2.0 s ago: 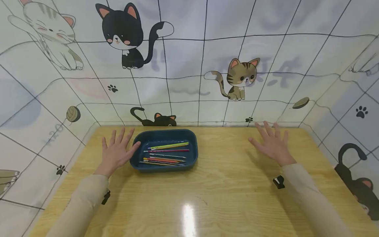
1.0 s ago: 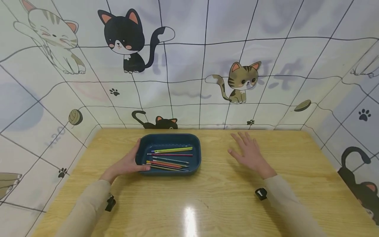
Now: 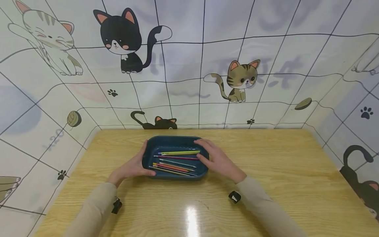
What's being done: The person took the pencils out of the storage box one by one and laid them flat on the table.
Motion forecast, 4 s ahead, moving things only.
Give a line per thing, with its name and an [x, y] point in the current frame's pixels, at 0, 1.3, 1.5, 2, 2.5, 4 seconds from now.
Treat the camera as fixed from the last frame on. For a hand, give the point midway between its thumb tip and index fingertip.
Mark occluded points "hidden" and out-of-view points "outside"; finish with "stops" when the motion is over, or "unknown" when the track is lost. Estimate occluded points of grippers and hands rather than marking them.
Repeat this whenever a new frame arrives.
teal pencil: [178, 163] [178, 163] [178, 163] [177, 165] [177, 167] [192, 155]
right hand: [198, 149] [175, 162] [175, 163] [176, 168] [176, 168] [195, 156]

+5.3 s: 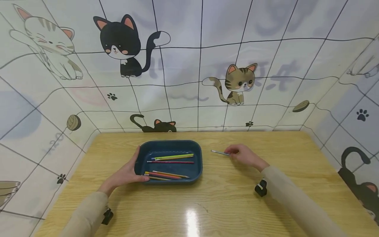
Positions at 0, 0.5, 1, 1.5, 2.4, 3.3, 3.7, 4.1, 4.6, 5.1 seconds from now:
teal pencil: [229, 155] [229, 151] [226, 149] [226, 149] [222, 151] stops
right hand: [230, 155] [230, 151] [229, 150] [228, 150] [225, 145] [192, 158] [180, 163] [173, 168] [171, 169] [169, 171]

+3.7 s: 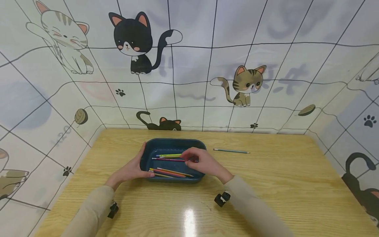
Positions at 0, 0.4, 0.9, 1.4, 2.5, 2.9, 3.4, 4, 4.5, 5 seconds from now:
yellow-orange pencil: [175, 172] [175, 172] [175, 172] [175, 172] [176, 171] [176, 171] [175, 166] [203, 150] [226, 154] [233, 155]
right hand: [185, 161] [178, 165] [176, 167] [174, 168] [176, 172] [176, 171] [175, 167] [202, 150] [225, 155] [233, 156]

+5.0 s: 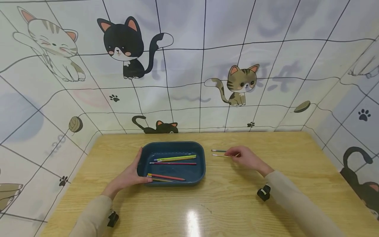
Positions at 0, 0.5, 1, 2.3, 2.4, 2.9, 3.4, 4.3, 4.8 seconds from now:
right hand: [231, 157] [231, 156] [230, 155] [233, 149] [235, 147] [231, 146] [209, 153] [185, 165] [175, 171]

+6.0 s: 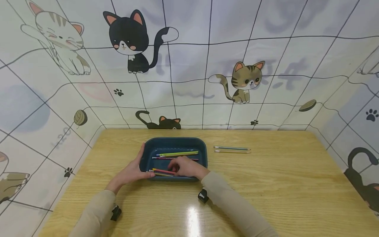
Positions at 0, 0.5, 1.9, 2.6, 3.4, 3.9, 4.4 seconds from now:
dark blue pencil with white eraser: [172, 174] [172, 172] [170, 160] [182, 157] [209, 149] [226, 153] [234, 154]
right hand: [173, 174] [174, 171] [173, 162] [187, 158] [214, 151] [230, 153] [237, 154]

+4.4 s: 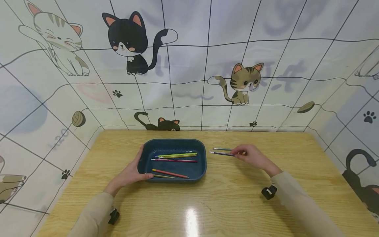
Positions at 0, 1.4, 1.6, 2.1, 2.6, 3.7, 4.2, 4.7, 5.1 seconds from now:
right hand: [236, 156] [237, 158] [238, 158] [238, 158] [238, 158] [230, 160] [215, 165] [196, 170] [184, 173]

